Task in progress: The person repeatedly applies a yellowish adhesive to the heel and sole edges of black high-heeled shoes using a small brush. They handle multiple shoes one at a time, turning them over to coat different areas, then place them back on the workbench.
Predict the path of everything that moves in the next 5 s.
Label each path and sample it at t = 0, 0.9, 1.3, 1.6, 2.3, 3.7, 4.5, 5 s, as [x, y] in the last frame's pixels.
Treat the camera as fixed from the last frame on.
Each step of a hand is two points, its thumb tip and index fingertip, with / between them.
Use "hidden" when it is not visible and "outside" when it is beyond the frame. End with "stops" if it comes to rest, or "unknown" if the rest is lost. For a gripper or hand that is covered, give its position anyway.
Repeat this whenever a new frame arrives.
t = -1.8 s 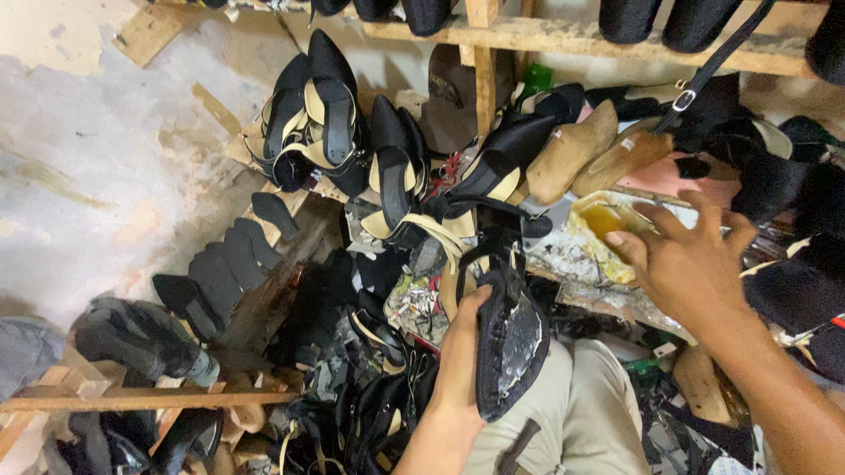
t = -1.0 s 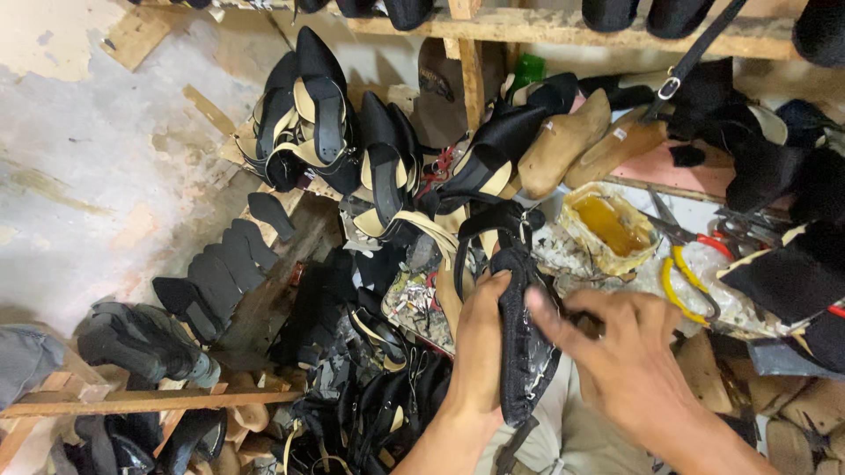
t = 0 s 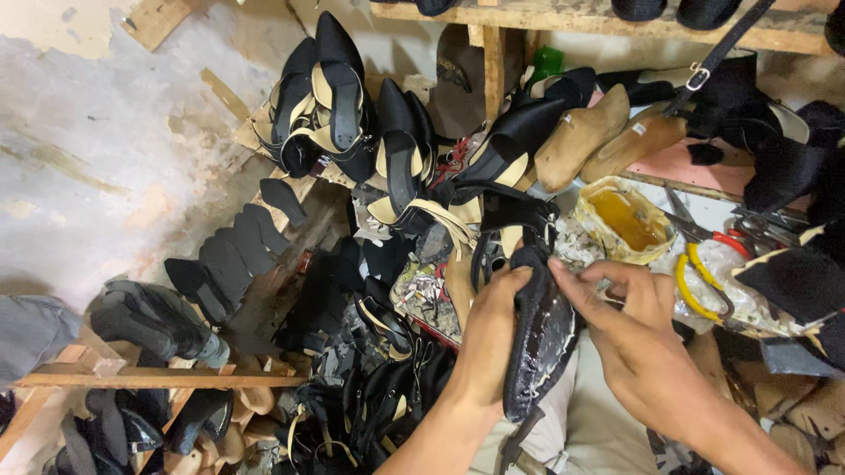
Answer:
black pointed high-heeled shoe with ankle strap: [539, 327] [550, 271] [544, 288] [525, 298] [526, 312] [561, 349] [536, 355] [495, 355]
left hand: [520, 276]/[543, 274] [494, 250]/[510, 223] [579, 319]/[506, 236] [523, 285]/[484, 238] [496, 265]/[513, 241] [578, 412]/[554, 286] [517, 367]/[540, 280] [463, 276]/[510, 291]
right hand: [602, 334]/[558, 279] [554, 317]/[642, 244] [541, 286]/[608, 174] [563, 283]/[600, 182] [617, 232]/[632, 211] [643, 311]/[572, 309] [615, 333]/[549, 332] [621, 253]/[623, 215]

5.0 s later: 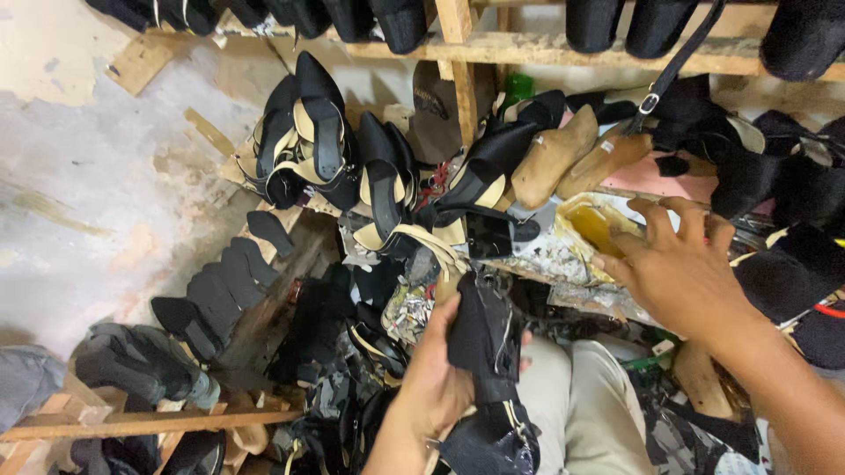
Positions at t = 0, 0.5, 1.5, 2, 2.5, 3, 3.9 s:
black pointed high-heeled shoe with ankle strap: [488, 376] [503, 369] [513, 362] [505, 353] [499, 353] [512, 374] [490, 358]
left hand: [452, 298]/[498, 311] [477, 320]/[491, 282] [495, 316]/[506, 274] [482, 299]/[498, 270] [476, 296]/[488, 268] [492, 317]/[517, 286] [463, 291]/[501, 287]
right hand: [603, 266]/[601, 228] [587, 263]/[599, 241] [597, 331]/[524, 315] [575, 358]/[518, 350] [554, 409]/[502, 392] [592, 323]/[525, 287] [575, 346]/[499, 326]

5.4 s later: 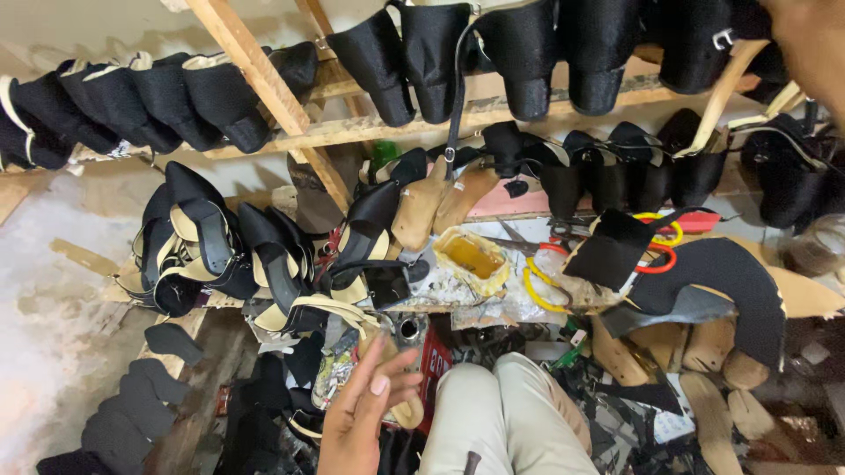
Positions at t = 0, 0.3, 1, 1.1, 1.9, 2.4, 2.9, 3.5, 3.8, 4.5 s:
black pointed high-heeled shoe with ankle strap: [363, 234] [363, 234] [363, 234] [363, 234] [363, 234] [378, 222] [422, 314] [455, 376] [406, 386] [385, 393]
left hand: [380, 372]/[381, 334] [376, 378]/[382, 352] [366, 334]/[357, 328] [353, 331]/[344, 328] [326, 309]/[264, 316] [363, 256]/[352, 232] [416, 344]/[424, 325] outside/[440, 374] [471, 441]/[419, 379] [375, 436]/[405, 403]

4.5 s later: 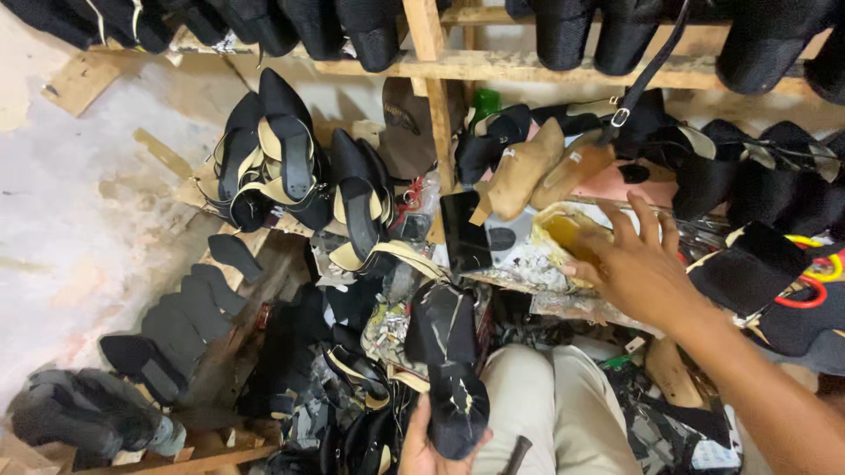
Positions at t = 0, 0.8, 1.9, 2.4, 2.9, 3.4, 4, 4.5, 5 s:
black pointed high-heeled shoe with ankle strap: [446, 363] [487, 297] [504, 275] [520, 278] [527, 295] [530, 301] [537, 329] [512, 349] [492, 371]
left hand: [418, 398]/[452, 373] [452, 362]/[467, 328] [477, 333]/[485, 308] [486, 338]/[496, 313] [485, 338]/[503, 317] [486, 332]/[505, 314] [480, 330]/[511, 319] [429, 415]/[409, 288] [417, 359]/[439, 325]
right hand: [564, 269]/[573, 226] [575, 266]/[581, 239] [599, 305]/[571, 292] [568, 365]/[528, 338] [581, 368]/[532, 360] [579, 366]/[527, 385] [578, 394]/[545, 409] [536, 428]/[545, 351] [546, 407]/[518, 345]

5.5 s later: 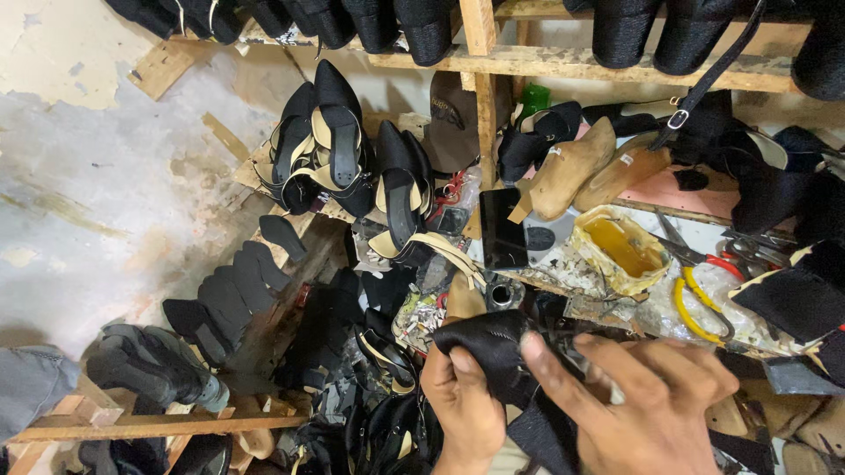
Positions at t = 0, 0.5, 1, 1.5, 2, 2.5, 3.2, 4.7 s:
black pointed high-heeled shoe with ankle strap: [522, 389] [511, 383] [501, 387] [522, 381] [523, 389] [519, 395] [519, 384] [530, 321]
left hand: [461, 354]/[488, 334] [473, 302]/[498, 299] [478, 293]/[504, 297] [495, 288]/[530, 302] [498, 296]/[525, 308] [498, 295]/[520, 309] [480, 297]/[498, 304] [487, 325]/[478, 295]
right hand: [579, 379]/[534, 349] [582, 355]/[524, 329] [612, 255]/[626, 237] [584, 366]/[546, 317] [592, 363]/[545, 321] [605, 352]/[542, 340] [589, 392]/[534, 367] [531, 417]/[626, 268]

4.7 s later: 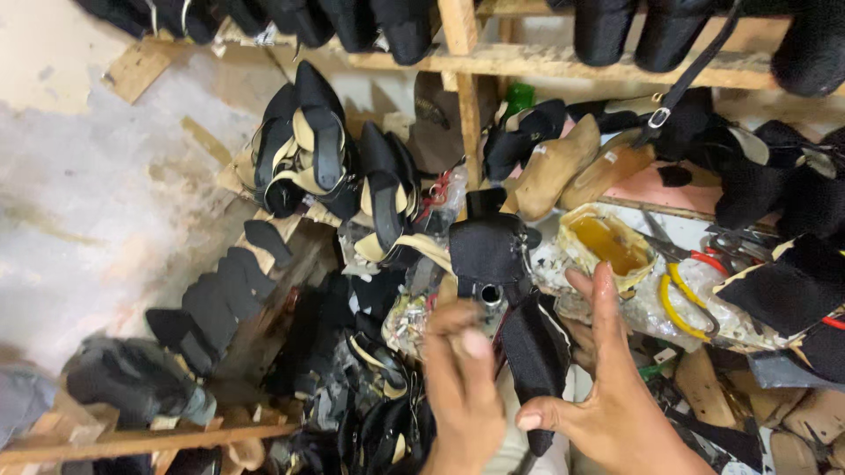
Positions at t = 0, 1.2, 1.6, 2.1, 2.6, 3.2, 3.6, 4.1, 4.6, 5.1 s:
black pointed high-heeled shoe with ankle strap: [518, 323] [516, 331] [519, 335] [521, 334] [523, 335] [493, 332] [512, 307] [529, 320] [529, 331] [528, 329]
left hand: [474, 328]/[465, 297] [491, 352]/[511, 307] [492, 360]/[514, 309] [493, 360]/[517, 306] [493, 347]/[516, 301] [457, 310]/[491, 302] [490, 307]/[500, 316] [501, 316]/[513, 329] [504, 306]/[521, 313] [507, 298]/[523, 307]
right hand: [521, 421]/[612, 268] [582, 354]/[546, 310] [599, 356]/[543, 334] [585, 382]/[529, 391] [586, 389]/[526, 379] [586, 267]/[605, 247] [614, 298]/[583, 290] [598, 375]/[549, 339] [588, 383]/[545, 382] [600, 390]/[535, 367]

